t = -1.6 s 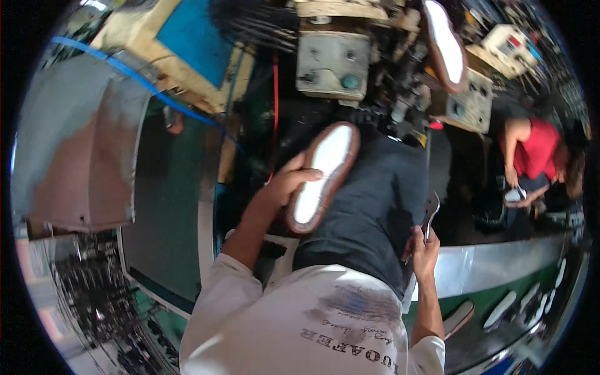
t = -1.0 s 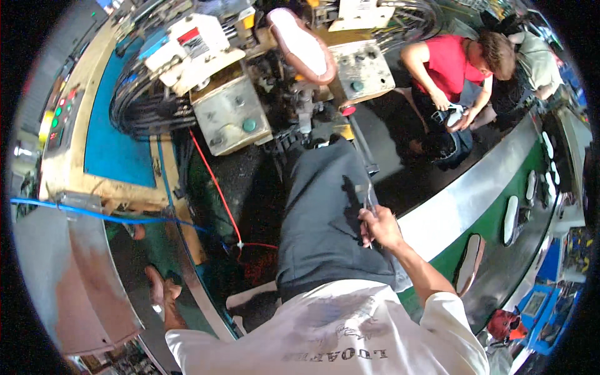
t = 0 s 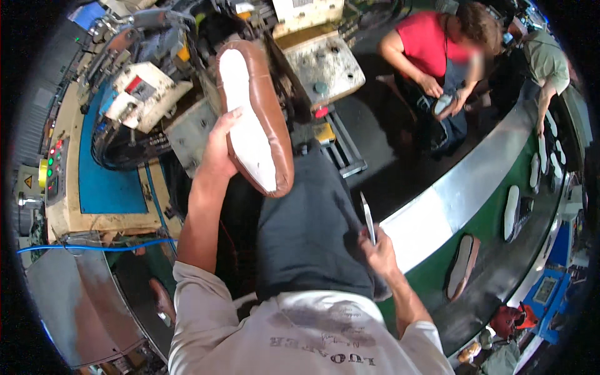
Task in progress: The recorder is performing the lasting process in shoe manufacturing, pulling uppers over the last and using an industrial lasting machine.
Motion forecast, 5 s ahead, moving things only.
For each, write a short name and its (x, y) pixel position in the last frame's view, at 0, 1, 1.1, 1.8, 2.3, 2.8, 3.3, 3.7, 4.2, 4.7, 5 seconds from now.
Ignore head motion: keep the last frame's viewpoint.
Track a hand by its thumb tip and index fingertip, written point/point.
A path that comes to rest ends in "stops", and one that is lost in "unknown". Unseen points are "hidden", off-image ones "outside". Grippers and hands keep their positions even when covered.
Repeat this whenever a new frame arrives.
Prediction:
brown leather shoe with white insole: (253, 119) (296, 211) (300, 209) (164, 273) hidden hidden hidden (151, 272) stops
brown leather shoe with loose upper edges: (462, 267) (462, 267) (462, 267) (462, 267) (462, 267) (462, 267) (452, 266) (403, 226) (306, 231) (297, 243) (291, 244)
metal lasting pliers: (369, 223) (288, 169) (298, 170) (362, 191) (390, 217) (413, 239) stops
left hand: (237, 110)/(256, 104) (307, 230)/(288, 197) (310, 227)/(290, 192) (186, 285)/(163, 279) (179, 283)/(167, 275) (190, 245)/(185, 235) (301, 202)/(306, 189) (383, 204)/(379, 178) (305, 232)/(294, 198) (281, 203)/(284, 173) (289, 201)/(291, 174)
right hand: (362, 239)/(363, 235) (315, 177)/(316, 164) (328, 177)/(329, 166) (376, 199)/(375, 197) (419, 218)/(422, 217) (440, 255)/(459, 247) (445, 268)/(449, 264) (380, 226)/(389, 205) (313, 233)/(320, 205) (312, 252)/(324, 217) (292, 220)/(306, 177)

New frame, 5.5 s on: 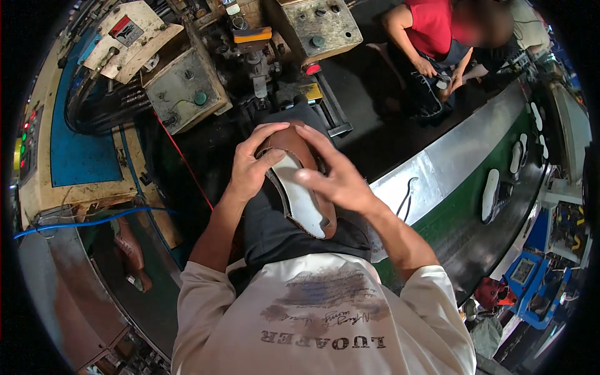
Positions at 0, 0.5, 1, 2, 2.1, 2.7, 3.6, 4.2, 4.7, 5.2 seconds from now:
brown leather shoe with loose upper edges: (298, 183) (311, 183) (325, 182) (320, 166) (320, 163) (314, 160) outside (230, 4) outside outside
left hand: (284, 152)/(285, 128) (299, 151)/(304, 127) (295, 146)/(303, 132) (315, 197)/(315, 169) (316, 194)/(316, 168) (281, 123)/(283, 121) (282, 114)/(276, 99) (266, 125)/(263, 117) (267, 123)/(265, 117) (270, 123)/(268, 116)
right hand: (298, 177)/(300, 131) (301, 172)/(301, 122) (320, 153)/(317, 126) (324, 224)/(313, 192) (325, 220)/(313, 189) (329, 217)/(318, 194) (235, 41)/(230, 11) (251, 35)/outside (224, 39)/(217, 7) outside

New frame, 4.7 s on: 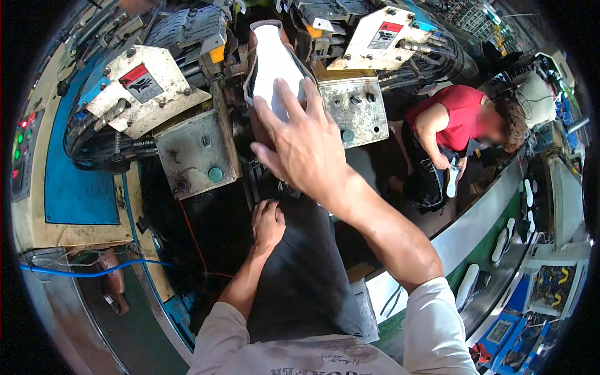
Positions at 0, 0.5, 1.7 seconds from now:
brown leather shoe with loose upper edges: (278, 82) (262, 27) (220, 19)
left hand: (278, 210)/(276, 203) (281, 210)/(280, 202) (260, 193)/(260, 185)
right hand: (261, 144)/(260, 98) (242, 71)/(247, 37) (395, 358)/(403, 360)

